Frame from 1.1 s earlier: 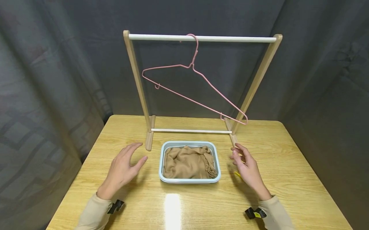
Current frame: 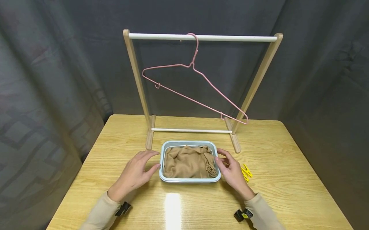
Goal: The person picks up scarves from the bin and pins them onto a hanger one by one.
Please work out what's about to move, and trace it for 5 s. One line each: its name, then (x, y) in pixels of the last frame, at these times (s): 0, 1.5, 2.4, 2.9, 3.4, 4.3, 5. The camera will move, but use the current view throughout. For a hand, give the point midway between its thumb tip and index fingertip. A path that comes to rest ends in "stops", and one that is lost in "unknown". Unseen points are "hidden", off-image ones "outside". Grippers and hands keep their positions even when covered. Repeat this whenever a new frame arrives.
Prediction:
tan fringed scarf: (189, 162) (190, 162) (190, 167) (189, 167) (188, 167) (181, 162) (183, 161)
left hand: (160, 160) (181, 171) (183, 169) (179, 159) (164, 174) (165, 154) (166, 171)

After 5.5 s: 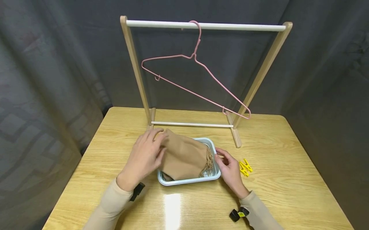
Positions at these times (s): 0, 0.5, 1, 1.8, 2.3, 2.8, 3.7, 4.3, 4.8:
tan fringed scarf: (183, 156) (182, 154) (182, 153) (185, 157) (184, 158) (181, 161) (185, 164) (185, 162) (179, 148)
left hand: (168, 145) (176, 172) (180, 157) (187, 164) (178, 161) (173, 155) (192, 152) (189, 153) (180, 125)

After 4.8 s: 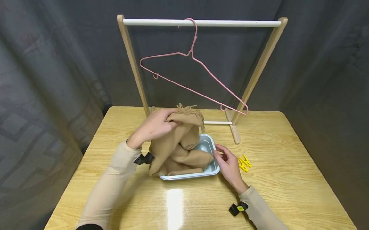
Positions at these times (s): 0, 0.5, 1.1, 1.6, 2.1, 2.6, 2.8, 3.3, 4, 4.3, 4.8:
tan fringed scarf: (178, 144) (176, 145) (181, 160) (182, 162) (182, 161) (179, 154) (176, 150) (177, 152) (177, 154) stops
left hand: (178, 122) (177, 126) (190, 145) (189, 154) (186, 154) (179, 142) (173, 135) (178, 136) (176, 135) (174, 136) (174, 137)
right hand: (216, 150) (216, 149) (217, 150) (217, 150) (217, 149) (216, 149) (217, 149) (217, 150) (221, 148) (228, 142) (248, 128)

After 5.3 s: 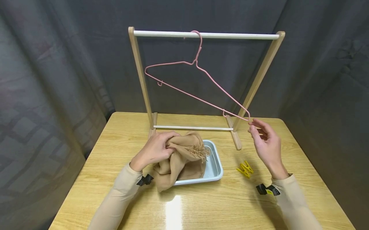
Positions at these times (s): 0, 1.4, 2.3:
right hand: (256, 124) (237, 101) (227, 101)

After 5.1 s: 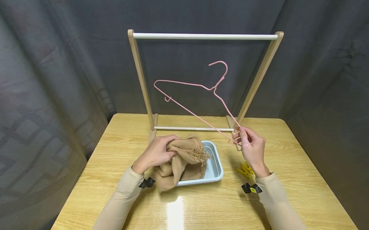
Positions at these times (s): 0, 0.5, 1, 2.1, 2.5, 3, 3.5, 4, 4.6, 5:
tan fringed scarf: (179, 162) (180, 159) (182, 150) (186, 146) (187, 149) (184, 154) (188, 152) (187, 149) (185, 152) (186, 152)
pink wire hanger: (205, 105) (202, 115) (199, 115) (189, 127) (182, 132) (180, 134) (183, 131) (183, 131) (181, 131) (179, 131)
left hand: (180, 148) (179, 145) (178, 133) (188, 123) (192, 123) (192, 129) (193, 149) (190, 162) (197, 144) (212, 138)
right hand: (242, 129) (238, 139) (237, 139) (235, 143) (229, 146) (227, 146) (230, 145) (229, 145) (225, 146) (226, 147)

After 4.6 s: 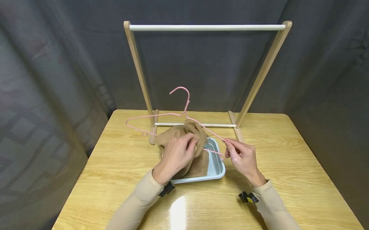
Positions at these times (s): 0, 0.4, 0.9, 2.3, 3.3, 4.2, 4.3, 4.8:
tan fringed scarf: (186, 150) (187, 151) (189, 147) (196, 149) (195, 147) (193, 151) (193, 151) (195, 149)
pink wire hanger: (182, 128) (180, 128) (178, 129) (192, 121) stops
left hand: (199, 143) (214, 136) (219, 154) (170, 138) (181, 123) (171, 142) (170, 142) (172, 131)
right hand: (228, 144) (228, 145) (226, 145) (243, 138) stops

